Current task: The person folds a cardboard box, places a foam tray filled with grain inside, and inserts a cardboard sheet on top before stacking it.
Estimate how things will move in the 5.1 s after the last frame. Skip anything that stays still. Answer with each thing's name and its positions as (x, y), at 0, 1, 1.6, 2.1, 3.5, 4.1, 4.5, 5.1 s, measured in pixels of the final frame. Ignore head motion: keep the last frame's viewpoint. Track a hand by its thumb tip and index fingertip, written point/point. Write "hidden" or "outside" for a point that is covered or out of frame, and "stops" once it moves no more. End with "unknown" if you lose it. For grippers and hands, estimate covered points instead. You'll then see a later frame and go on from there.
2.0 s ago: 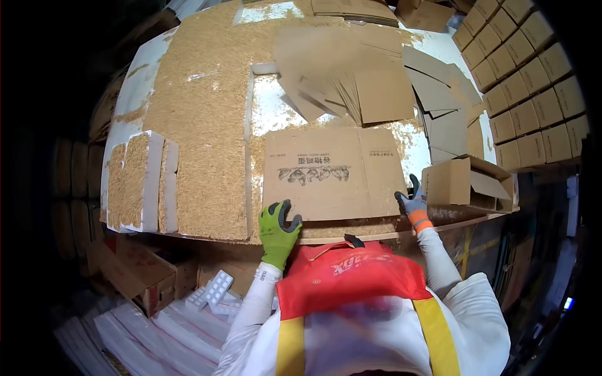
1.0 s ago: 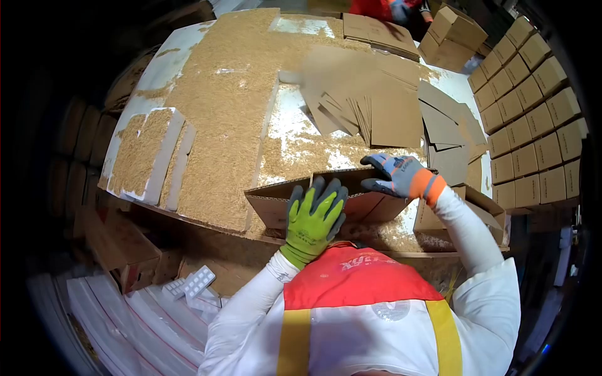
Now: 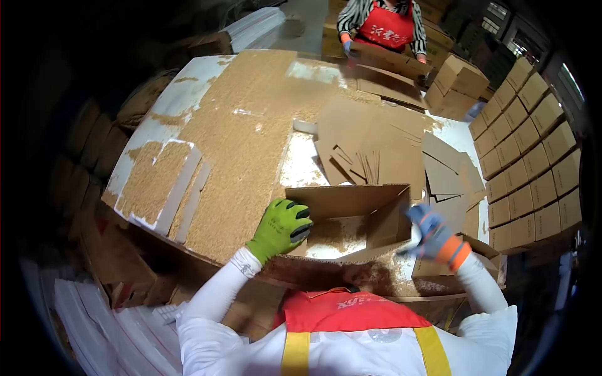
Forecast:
brown cardboard box: (348, 226) (344, 233) (333, 234) (354, 248) (350, 259) stops
foam tray filled with grain: (169, 184) (169, 184) (169, 184) (169, 184) (361, 253) (340, 254) (333, 254) (333, 254)
left hand: (306, 231)/(310, 223) (306, 225)/(297, 222) (260, 236)/(276, 238) (303, 242)/(289, 240) (288, 238)/(289, 223) (309, 253)/(289, 229) (232, 258)/(208, 266) (214, 257)/(197, 245)
right hand: (400, 249)/(403, 210) (399, 214)/(404, 239) (375, 269)/(378, 258) (240, 172)/(235, 147) (419, 249)/(424, 229) (393, 248)/(407, 237) (272, 191)/(279, 173) (287, 168)/(295, 170)

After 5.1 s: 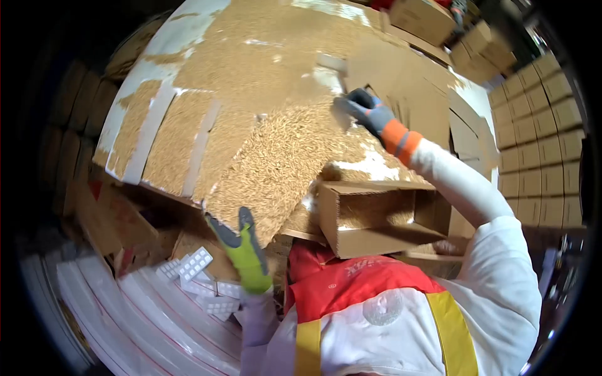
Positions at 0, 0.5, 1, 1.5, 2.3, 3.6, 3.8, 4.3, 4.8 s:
foam tray filled with grain: (277, 169) (435, 224) (414, 200) (397, 210) (398, 210) (398, 210) (398, 210) hidden hidden
flat cardboard sheet: (429, 124) (429, 124) (429, 124) (429, 124) (495, 143) (398, 187) (400, 179) (387, 212) (376, 206)
left hand: (241, 218)/(216, 203) (378, 231)/(378, 186) (344, 186)/(351, 153) (358, 187)/(367, 166) (354, 170)/(354, 160) (365, 192)/(381, 183) (371, 191)/(382, 177) (353, 234)/(349, 230) (345, 214)/(333, 192)
right hand: (337, 103)/(341, 107) (494, 222)/(492, 215) (468, 205)/(472, 203) (439, 210)/(445, 199) (510, 178)/(512, 162) (439, 201)/(438, 190) (437, 195)/(437, 183) (422, 238)/(415, 225) (415, 219)/(407, 206)

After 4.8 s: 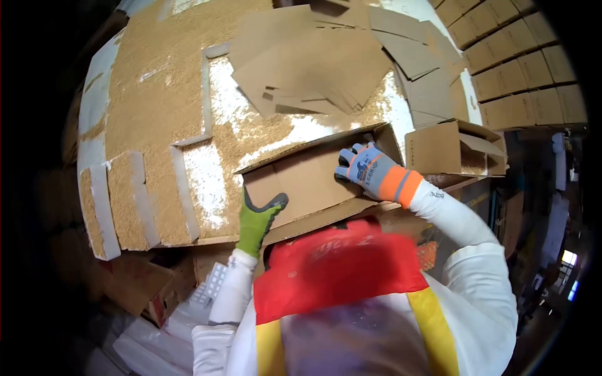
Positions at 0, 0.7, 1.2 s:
brown cardboard box: (320, 186) (474, 123) (511, 150)
flat cardboard sheet: (310, 183) (463, 124) (511, 140)
left hand: (274, 209)/(258, 189) (377, 138)/(369, 124) (469, 159)/(469, 141)
right hand: (357, 184)/(340, 174) (510, 110)/(500, 100) (524, 151)/(520, 145)

